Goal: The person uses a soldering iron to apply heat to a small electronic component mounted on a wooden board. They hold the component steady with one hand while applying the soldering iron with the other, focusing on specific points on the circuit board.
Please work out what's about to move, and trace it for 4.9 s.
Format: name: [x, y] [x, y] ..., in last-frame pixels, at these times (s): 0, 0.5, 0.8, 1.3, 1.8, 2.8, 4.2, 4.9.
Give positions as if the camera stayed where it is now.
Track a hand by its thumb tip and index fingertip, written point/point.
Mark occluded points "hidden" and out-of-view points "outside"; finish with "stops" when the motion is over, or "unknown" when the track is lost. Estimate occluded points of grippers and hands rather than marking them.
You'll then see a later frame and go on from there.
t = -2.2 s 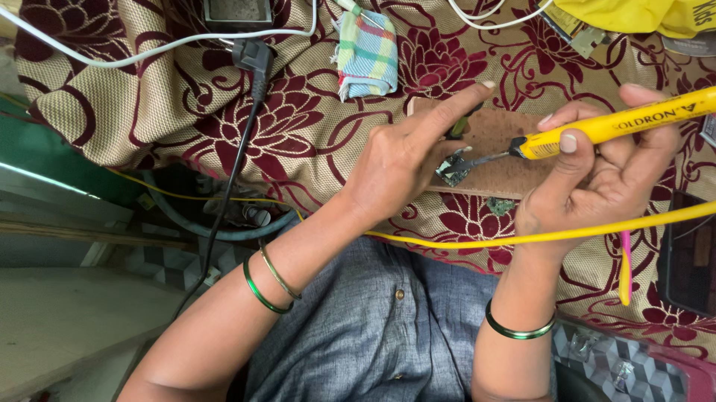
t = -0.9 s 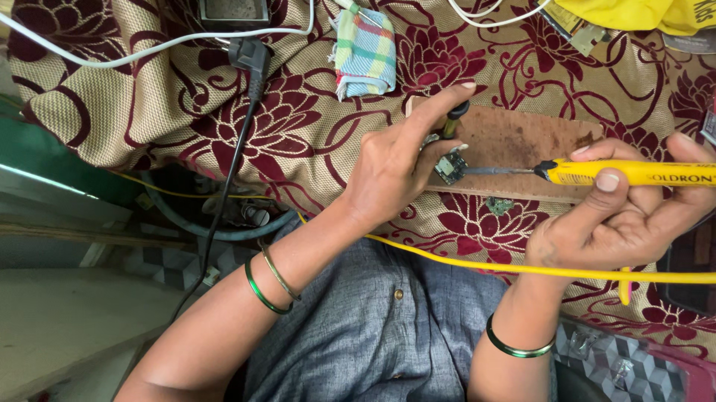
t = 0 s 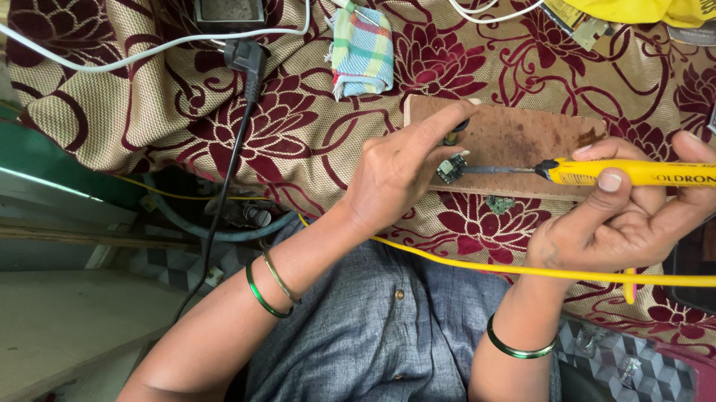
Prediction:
yellow soldering iron: [591, 173] [592, 174] [592, 174] [585, 151] [587, 123] [603, 164] [584, 158] [584, 154]
green and black screwdriver: [454, 133] [453, 136] [453, 132] [452, 126] [452, 127] [453, 128] [455, 114] [461, 127]
left hand: [452, 148]/[465, 104] [451, 150]/[467, 105] [458, 153]/[471, 105] [444, 139]/[468, 90] [445, 137]/[478, 92] [452, 144]/[477, 87] [449, 133]/[471, 71] [452, 141]/[481, 89]
right hand: [619, 170]/[677, 152] [622, 173]/[682, 153] [620, 172]/[679, 151] [602, 147]/[661, 119] [606, 125]/[658, 85] [618, 158]/[653, 145] [574, 155]/[618, 140] [573, 152]/[619, 135]

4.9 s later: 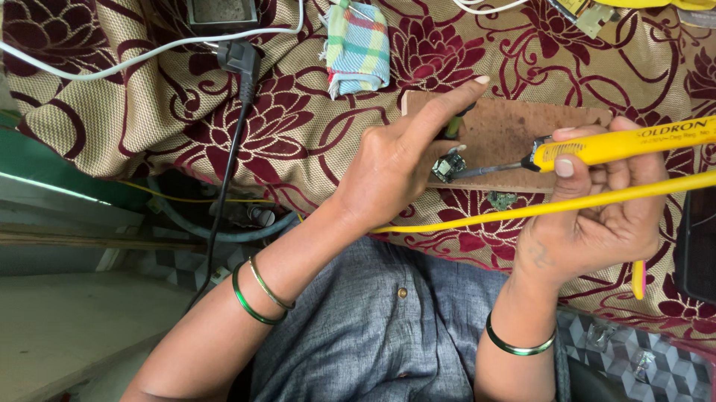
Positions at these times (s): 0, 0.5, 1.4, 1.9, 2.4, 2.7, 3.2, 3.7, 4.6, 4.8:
yellow soldering iron: [582, 151] [606, 158] [587, 149] [594, 147] [593, 147] [593, 147] [592, 147] [602, 166] [592, 156] [593, 154]
green and black screwdriver: [453, 126] [455, 125] [453, 123] [430, 95] [433, 101] [429, 106] [427, 105] [436, 111] stops
left hand: [446, 140]/[470, 87] [445, 142]/[473, 86] [450, 143]/[467, 85] [429, 116]/[443, 48] [433, 120]/[443, 61] [427, 123]/[432, 76] [427, 125]/[434, 71] [436, 129]/[442, 73] [440, 135]/[449, 75] [442, 136]/[446, 80]
right hand: [569, 149]/[619, 130] [601, 156]/[659, 145] [578, 145]/[628, 133] [587, 138]/[632, 124] [590, 140]/[632, 124] [590, 143]/[634, 122] [590, 142]/[631, 125] [605, 165]/[648, 150] [587, 149]/[629, 136] [591, 146]/[631, 136]

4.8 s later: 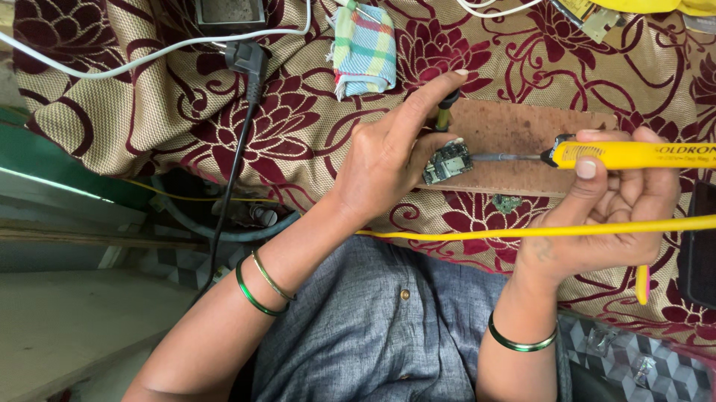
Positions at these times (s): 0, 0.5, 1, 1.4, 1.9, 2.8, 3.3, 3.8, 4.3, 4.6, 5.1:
yellow soldering iron: [596, 155] [606, 168] [604, 165] [599, 164] [608, 166] [592, 156] [593, 164] [589, 157] [587, 155] [587, 156] [585, 161]
green and black screwdriver: [443, 115] [436, 107] [440, 112] [444, 118] [445, 117] [447, 114] [447, 114] [443, 111] [447, 125] [451, 131] [455, 133]
left hand: [445, 137]/[450, 81] [436, 124]/[445, 66] [441, 132]/[452, 75] [443, 135]/[460, 80] [442, 134]/[462, 80] [446, 137]/[464, 76] [448, 137]/[463, 77] [441, 135]/[450, 71] [446, 144]/[455, 89] [449, 148]/[467, 93] [451, 150]/[468, 95]
right hand: [595, 148]/[635, 138] [613, 168]/[660, 152] [611, 166]/[656, 151] [600, 160]/[645, 147] [617, 166]/[663, 151] [588, 154]/[632, 141] [596, 158]/[637, 148] [586, 152]/[628, 140] [584, 149]/[624, 138] [584, 149]/[625, 138] [584, 155]/[621, 143]

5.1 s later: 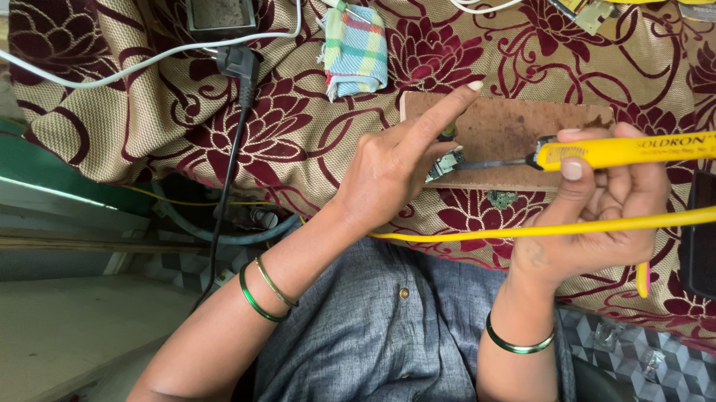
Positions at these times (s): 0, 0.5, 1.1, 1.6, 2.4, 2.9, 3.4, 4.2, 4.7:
small green circuit board with metal connector: [443, 164] [444, 164] [441, 172] [442, 170] [440, 166] [441, 168] [444, 159] [450, 151] [450, 151]
green and black screwdriver: [449, 130] [448, 129] [446, 124] [447, 123] [441, 110] [449, 119] [442, 115] [437, 123] [433, 121]
left hand: [446, 147]/[460, 91] [446, 148]/[461, 92] [447, 143]/[456, 84] [447, 144]/[454, 84] [439, 138]/[457, 63] [445, 143]/[467, 74] [438, 138]/[456, 77] [439, 137]/[447, 86] [429, 132]/[447, 87]
right hand: [580, 150]/[618, 136] [588, 146]/[628, 135] [582, 140]/[614, 129] [586, 156]/[622, 143] [580, 146]/[618, 120] [575, 147]/[613, 121] [592, 143]/[630, 118] stops

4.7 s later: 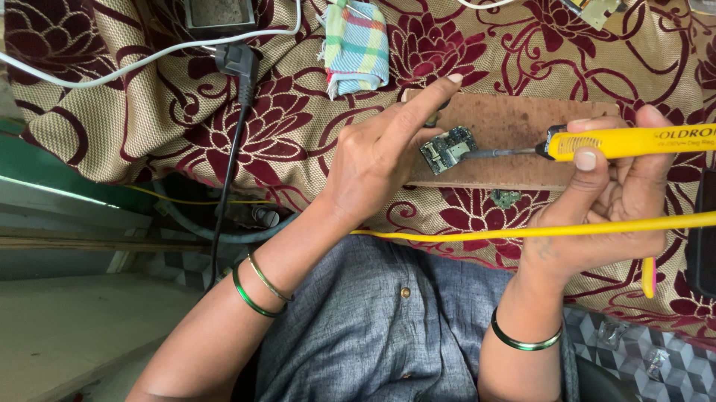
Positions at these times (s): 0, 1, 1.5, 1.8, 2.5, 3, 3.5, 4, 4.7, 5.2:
yellow soldering iron: [592, 145] [592, 152] [578, 154] [577, 147] [592, 154] [607, 139] [596, 132] [597, 144] [598, 139] [593, 148]
green and black screwdriver: [431, 118] hidden hidden [435, 117] [440, 123] hidden hidden hidden [444, 128] [441, 122]
left hand: [427, 130]/[443, 84] [427, 130]/[452, 83] [436, 134]/[462, 83] [436, 133]/[450, 77] [440, 136]/[459, 79] [442, 136]/[458, 84] [440, 133]/[459, 84] [434, 127]/[453, 78] [434, 137]/[462, 82] [436, 130]/[459, 76]
right hand: [591, 140]/[635, 114] [592, 150]/[629, 124] [577, 153]/[615, 125] [574, 146]/[615, 117] [594, 155]/[633, 133] [616, 138]/[654, 128] [605, 131]/[637, 119] [602, 142]/[634, 125] [602, 135]/[631, 113] [594, 144]/[629, 122]

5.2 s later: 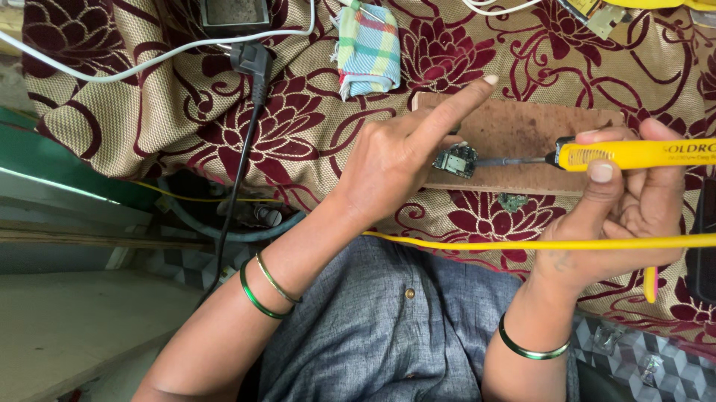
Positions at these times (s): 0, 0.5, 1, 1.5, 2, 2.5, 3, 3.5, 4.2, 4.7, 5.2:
yellow soldering iron: [602, 156] [610, 162] [614, 155] [608, 154] [606, 154] [620, 155] [609, 151] [604, 152] [602, 150] [628, 154] [620, 153]
right hand: [604, 153]/[637, 133] [620, 159]/[650, 142] [622, 158]/[657, 143] [612, 156]/[643, 140] [608, 157]/[637, 138] [633, 156]/[671, 140] [616, 155]/[651, 141] [613, 154]/[643, 142] [608, 153]/[641, 139] [641, 158]/[682, 142] [627, 154]/[664, 140]

